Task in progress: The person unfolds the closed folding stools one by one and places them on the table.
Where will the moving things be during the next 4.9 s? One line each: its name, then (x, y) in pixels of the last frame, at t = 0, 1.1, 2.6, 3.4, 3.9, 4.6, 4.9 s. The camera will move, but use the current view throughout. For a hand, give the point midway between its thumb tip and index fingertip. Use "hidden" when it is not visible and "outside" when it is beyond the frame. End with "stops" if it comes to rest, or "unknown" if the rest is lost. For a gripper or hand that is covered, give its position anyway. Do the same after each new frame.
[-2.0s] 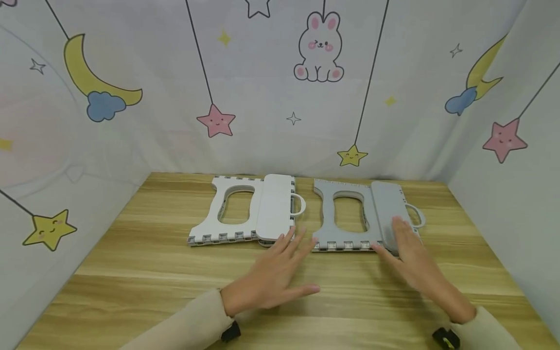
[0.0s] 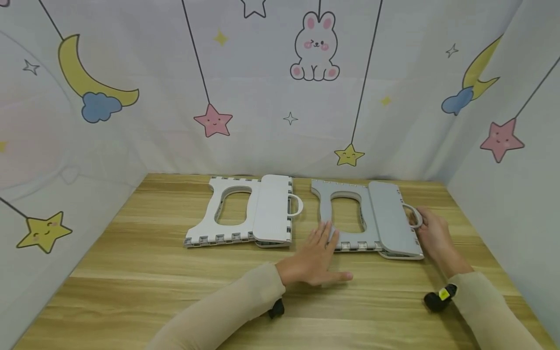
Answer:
gray folding stool: (367, 217) (368, 211) (359, 194) (349, 188) (341, 183) (334, 181) (331, 179)
left hand: (339, 249) (337, 249) (328, 238) (323, 234) (318, 230) (314, 226) (312, 225)
right hand: (409, 207) (422, 195) (416, 155) (396, 139) (377, 129) (350, 125) (343, 122)

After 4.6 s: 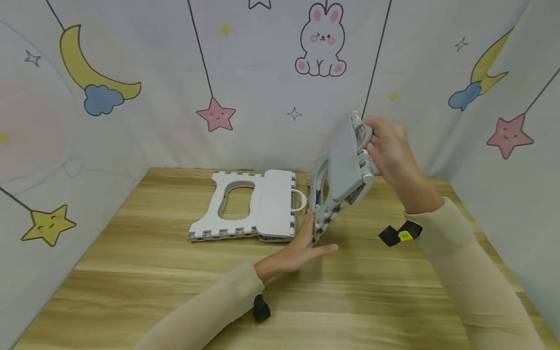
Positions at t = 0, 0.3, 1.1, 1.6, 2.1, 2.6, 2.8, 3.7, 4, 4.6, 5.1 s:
gray folding stool: (339, 177) (336, 175) (326, 174) (321, 174) (321, 176) (319, 175) stops
left hand: (317, 222) (315, 221) (312, 218) (309, 218) (308, 212) stops
right hand: (357, 121) (349, 117) (329, 114) (319, 113) (317, 113) (315, 112) (314, 111) (336, 153) (325, 187) (306, 207) (308, 208)

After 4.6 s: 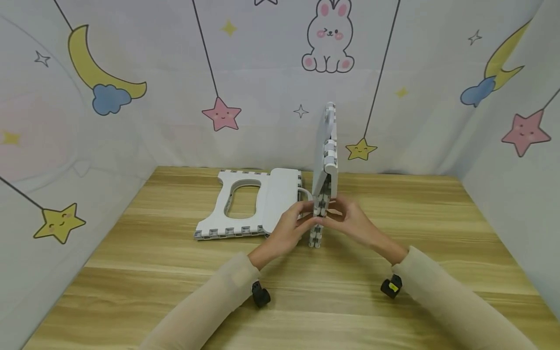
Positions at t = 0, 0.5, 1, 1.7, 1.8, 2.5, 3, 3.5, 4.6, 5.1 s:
gray folding stool: (324, 174) (323, 174) (325, 174) (330, 175) (331, 175) (335, 175) (338, 175) (341, 175) (347, 177) (351, 178)
right hand: (313, 207) (315, 208) (318, 208) (329, 207) (331, 207) (339, 206) (344, 205) (349, 207) (362, 209) (367, 208)

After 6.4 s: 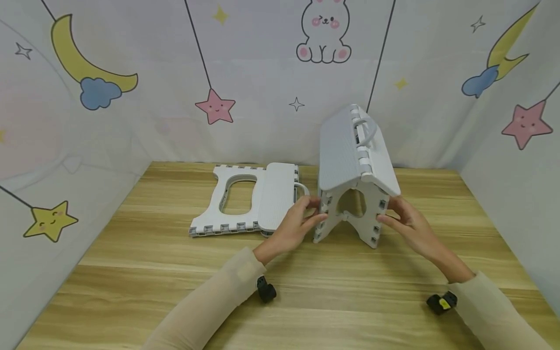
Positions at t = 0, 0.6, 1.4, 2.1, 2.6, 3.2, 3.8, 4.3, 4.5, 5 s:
left hand: (319, 208) (321, 209) (322, 207) (311, 161) (336, 146) (351, 146) (352, 149) stops
right hand: (373, 202) (379, 203) (379, 209) (411, 180) (388, 143) (367, 139) (366, 141) (367, 142) (368, 143) (373, 145)

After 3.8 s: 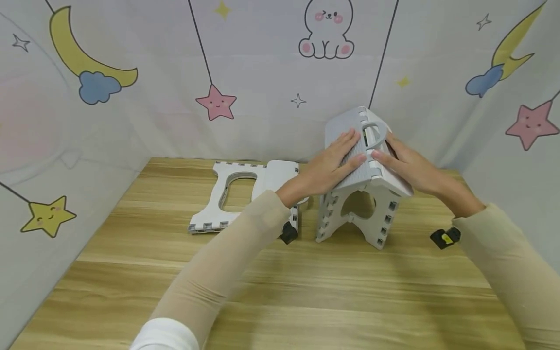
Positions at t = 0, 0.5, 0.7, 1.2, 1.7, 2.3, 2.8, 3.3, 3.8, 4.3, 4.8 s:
gray folding stool: (362, 176) (363, 178) (363, 178) (365, 179) (368, 180) (370, 181) stops
left hand: (355, 146) (355, 146) (356, 147) (358, 148) (360, 150) (363, 151) (366, 153) (367, 154) (367, 153) (369, 153) (364, 154)
right hand: (369, 138) (370, 140) (370, 140) (376, 142) (379, 142) (381, 144) (383, 146) (382, 146) (381, 147) (380, 145) (375, 141)

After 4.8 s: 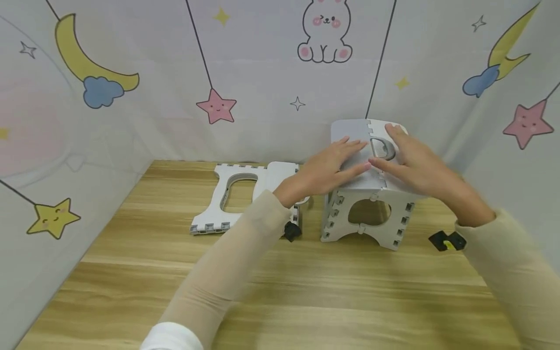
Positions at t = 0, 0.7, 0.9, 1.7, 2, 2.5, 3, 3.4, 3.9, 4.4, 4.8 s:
left hand: (362, 154) (321, 153) (308, 154) (272, 161) (258, 163) (238, 174) (230, 191) (227, 203) (223, 212) stops
right hand: (372, 142) (332, 151) (321, 152) (284, 170) (277, 177) (286, 179) (295, 184) (298, 186) (295, 188) (291, 191) (292, 185)

